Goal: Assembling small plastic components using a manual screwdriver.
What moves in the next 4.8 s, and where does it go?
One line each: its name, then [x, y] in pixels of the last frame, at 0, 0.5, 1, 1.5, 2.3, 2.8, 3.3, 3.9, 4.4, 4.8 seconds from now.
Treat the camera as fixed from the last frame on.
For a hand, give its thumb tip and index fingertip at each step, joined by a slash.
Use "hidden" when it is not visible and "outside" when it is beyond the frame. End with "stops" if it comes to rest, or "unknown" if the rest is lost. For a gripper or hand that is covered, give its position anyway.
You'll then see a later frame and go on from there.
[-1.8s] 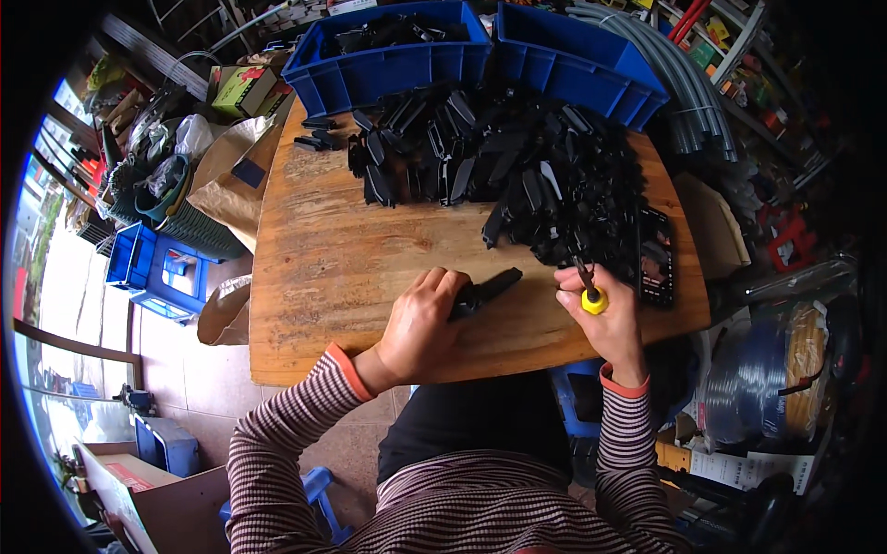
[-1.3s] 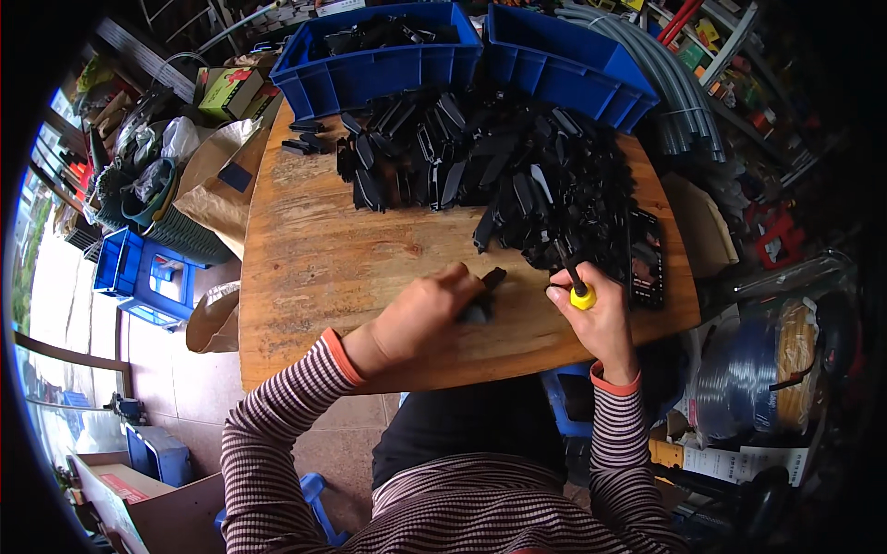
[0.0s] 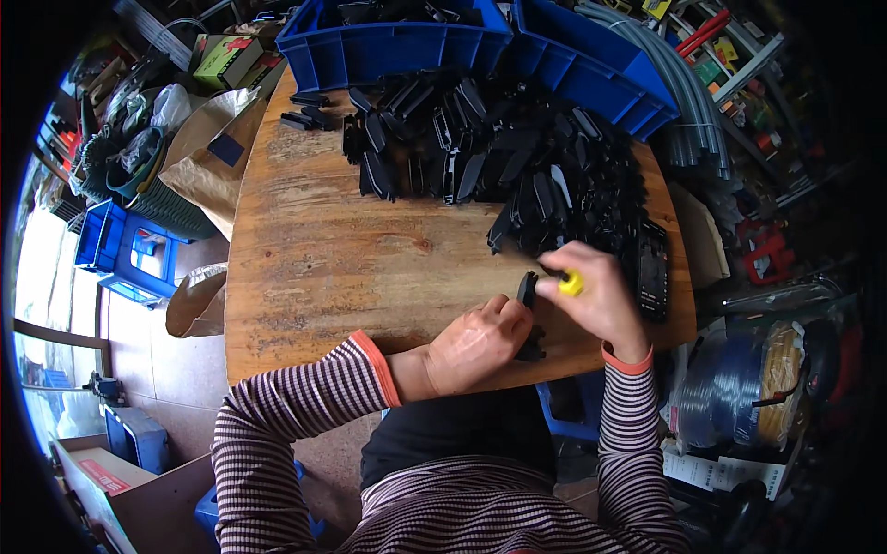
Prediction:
yellow-handled screwdriver: [564, 280] [615, 265] [568, 284] [571, 309] [565, 294] [559, 283] [606, 295] [603, 296] [550, 290] [561, 302]
black plastic part: [527, 305] [532, 304] outside hidden hidden hidden hidden hidden hidden hidden
black plastic part: hidden hidden hidden [364, 123] [520, 300] [528, 297] outside hidden hidden hidden
black plastic part: hidden hidden hidden hidden [314, 156] [314, 156] [314, 156] [472, 240] [529, 305] [530, 306]
left hand: [507, 349]/[525, 311] [513, 328]/[551, 307] outside [371, 151]/[389, 133] [499, 319]/[515, 297] [495, 338]/[532, 317] outside [473, 260]/[485, 225] [515, 336]/[529, 311] [513, 353]/[526, 332]
right hand: [549, 269]/[559, 265] [583, 261]/[592, 257] [558, 289]/[565, 274] [562, 307]/[573, 298] [548, 288]/[558, 279] [545, 281]/[553, 272] [583, 291]/[591, 290] [582, 287]/[591, 282] [541, 287]/[549, 278] [547, 302]/[553, 288]

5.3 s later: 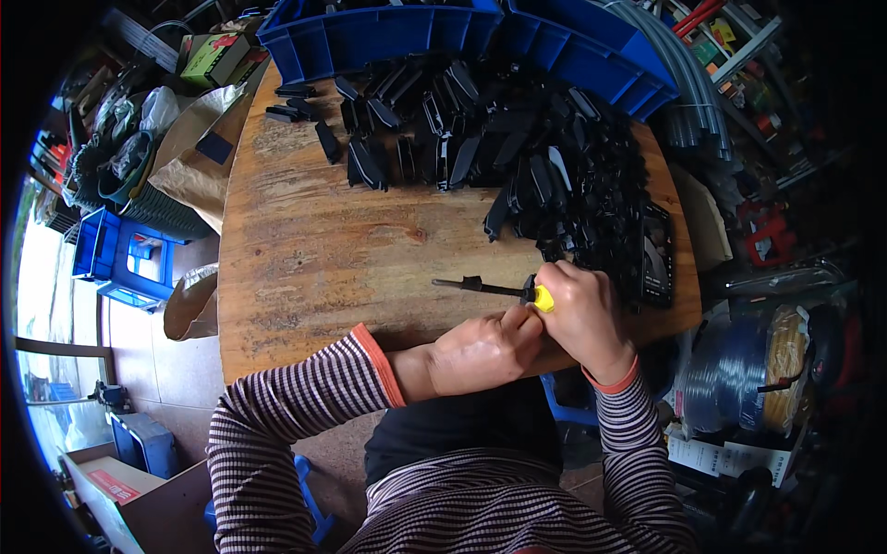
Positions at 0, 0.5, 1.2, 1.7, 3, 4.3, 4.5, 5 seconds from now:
yellow-handled screwdriver: [536, 296] [531, 292] [687, 260] [580, 251] [577, 269] [613, 222] [613, 214] [532, 243]
black plastic part: [496, 213] [496, 213] [496, 213] [496, 213] [512, 273] [514, 277] [508, 273] hidden
left hand: [509, 354]/[519, 337] [511, 356]/[512, 342] [501, 349]/[529, 324] [513, 325]/[553, 313] [491, 337]/[520, 310] [493, 340]/[512, 321] [502, 327]/[524, 310] [377, 170]/[393, 151]
right hand: [542, 292]/[546, 287] [537, 289]/[540, 279] [636, 224]/[636, 234] [558, 243]/[570, 239] [551, 261]/[560, 255] [515, 214]/[522, 213] [561, 196]/[565, 203] [523, 247]/[534, 235]

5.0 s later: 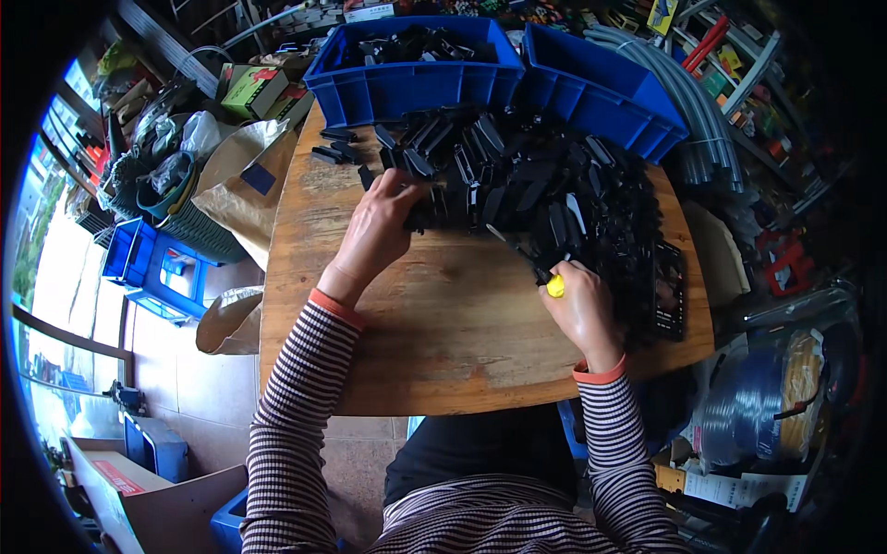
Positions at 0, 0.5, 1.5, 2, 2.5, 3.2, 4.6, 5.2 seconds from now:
yellow-handled screwdriver: [552, 283] [576, 296] [524, 326] [603, 272] [588, 303] [558, 287] [566, 293] [569, 300]
black plastic part: [417, 211] [524, 344] [519, 331] [520, 324] [393, 42] hidden hidden hidden
left hand: [414, 214]/[429, 197] [510, 353]/[530, 343] [507, 388]/[522, 365] [504, 383]/[528, 355] [394, 60]/[406, 26] [553, 502]/[578, 464] [576, 374]/[597, 339] [540, 252]/[561, 224]
right hand: [544, 286]/[554, 275] [561, 300]/[570, 291] [528, 319]/[526, 305] [559, 259]/[563, 260] [578, 296]/[588, 292] [561, 288]/[566, 280] [561, 297]/[569, 285] [568, 306]/[570, 295]

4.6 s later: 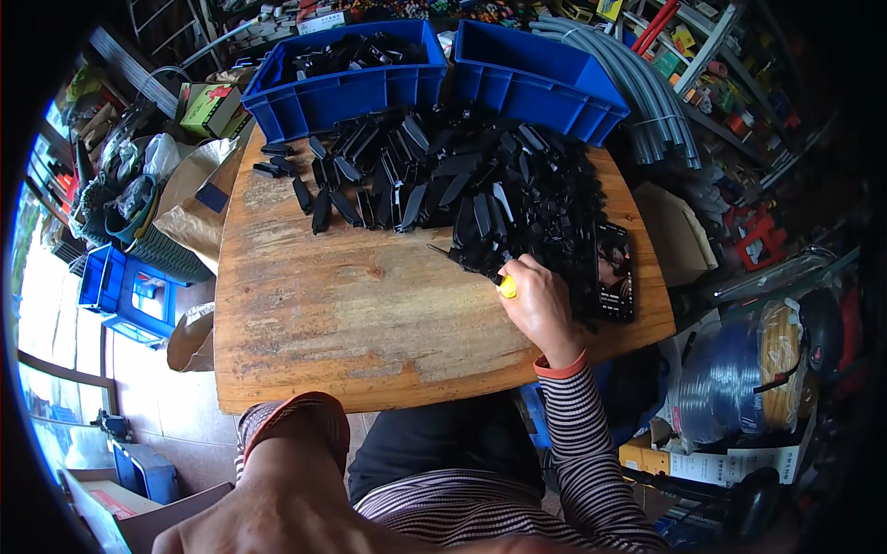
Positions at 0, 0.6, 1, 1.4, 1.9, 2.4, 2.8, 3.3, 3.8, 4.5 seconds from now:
yellow-handled screwdriver: [504, 284] [509, 291] [511, 281] [512, 283] [507, 299] [517, 300] [513, 291] [500, 314] [515, 302] [511, 274]
black plastic part: hidden hidden hidden [422, 261] [463, 310] [456, 301] [465, 303] [478, 323] [477, 323] [455, 341]
left hand: [423, 359]/[465, 325] [475, 245]/[496, 216] [413, 281]/[432, 241] [412, 291]/[428, 271] [441, 325]/[464, 306] [447, 304]/[449, 280] [442, 321]/[455, 295] [459, 366]/[482, 334] [461, 372]/[468, 353] [438, 347]/[452, 322]
right hand: [500, 289]/[507, 276] [508, 297]/[508, 286] [504, 289]/[513, 275] [502, 292]/[508, 277] [504, 302]/[507, 288] [502, 300]/[511, 285] [495, 293]/[502, 280] [491, 314]/[489, 300] [490, 311]/[493, 296] [503, 276]/[512, 266]

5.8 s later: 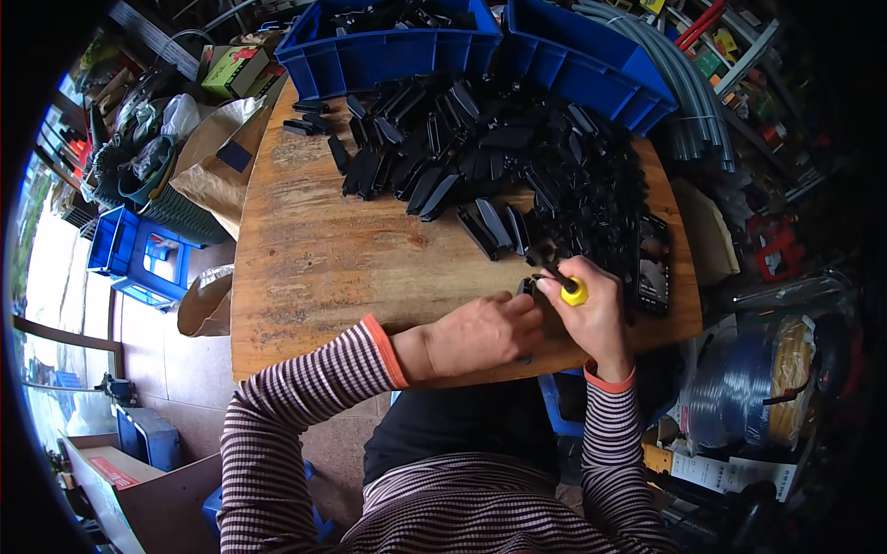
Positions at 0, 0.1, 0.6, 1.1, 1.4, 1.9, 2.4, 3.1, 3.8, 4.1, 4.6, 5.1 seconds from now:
yellow-handled screwdriver: [570, 287] [560, 289] [546, 303] [650, 245] [559, 257] [582, 258] [574, 279] [553, 281] [540, 309] [584, 279] [656, 284] [594, 269]
black plastic part: [527, 295] [525, 295] [529, 298] [528, 295] [503, 308] hidden hidden hidden hidden hidden hidden hidden
black plastic part: [477, 233] [477, 233] [477, 233] [477, 233] [477, 233] [476, 250] [497, 279] [515, 312] [527, 311] [525, 307] [528, 310] [518, 302]
left hand: [505, 341]/[527, 327] [507, 347]/[525, 334] [512, 362]/[520, 345] [517, 348]/[539, 328] [486, 308]/[513, 283] [462, 269]/[483, 246] [474, 313]/[486, 289] [480, 358]/[507, 328] [516, 366]/[532, 348] [513, 370]/[530, 349] [507, 369]/[530, 347] [510, 347]/[538, 333]
right hand: [551, 279]/[558, 271] [543, 284]/[548, 273] [536, 296]/[537, 287] [590, 227]/[593, 222] [550, 257]/[554, 244] [559, 261]/[573, 256] [550, 277]/[563, 267] [533, 282]/[545, 272] [544, 306]/[541, 295] [552, 286]/[560, 279] [583, 246]/[589, 245] [572, 266]/[579, 256]

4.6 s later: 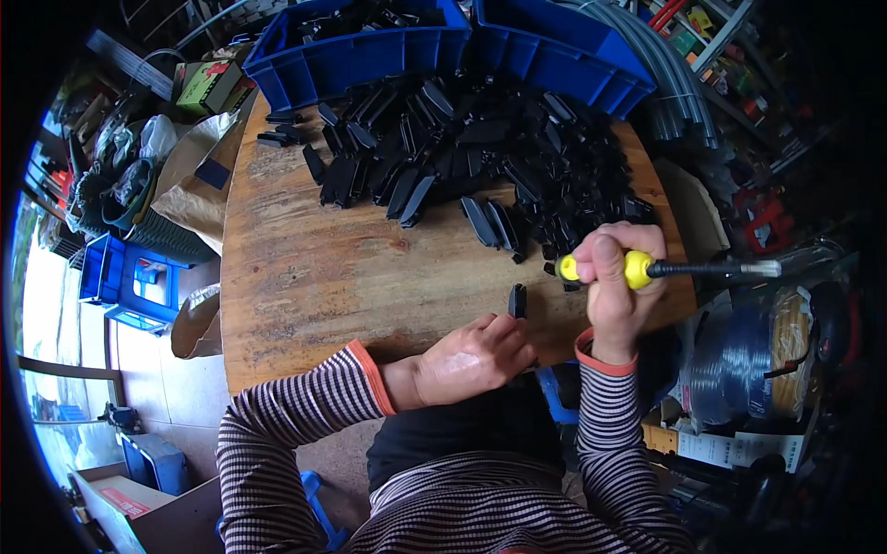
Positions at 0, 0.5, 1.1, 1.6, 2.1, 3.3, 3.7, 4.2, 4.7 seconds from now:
yellow-handled screwdriver: [644, 269] [581, 257] [560, 276] [581, 292] [549, 282] [576, 243] [617, 236] [602, 252] [570, 278]
black plastic part: [517, 305] [506, 298] outside hidden hidden hidden hidden hidden hidden
black plastic part: [417, 199] [417, 199] [417, 199] [439, 224] [489, 293] [502, 298] [501, 303] [521, 302] [468, 227]
left hand: [501, 365]/[522, 341] [502, 343]/[529, 326] [368, 22]/outside [435, 232]/[442, 210] [486, 340]/[498, 309] [488, 360]/[509, 330] [482, 354]/[499, 328] [501, 345]/[525, 325] [468, 247]/[474, 214]
right hand: [567, 236]/[573, 234] [558, 256]/[565, 246] [548, 278]/[553, 265] [561, 285]/[568, 273] [530, 279]/[536, 267] [522, 236]/[531, 237] [528, 224]/[537, 224] [564, 241]/[574, 239] [560, 283]/[569, 269]

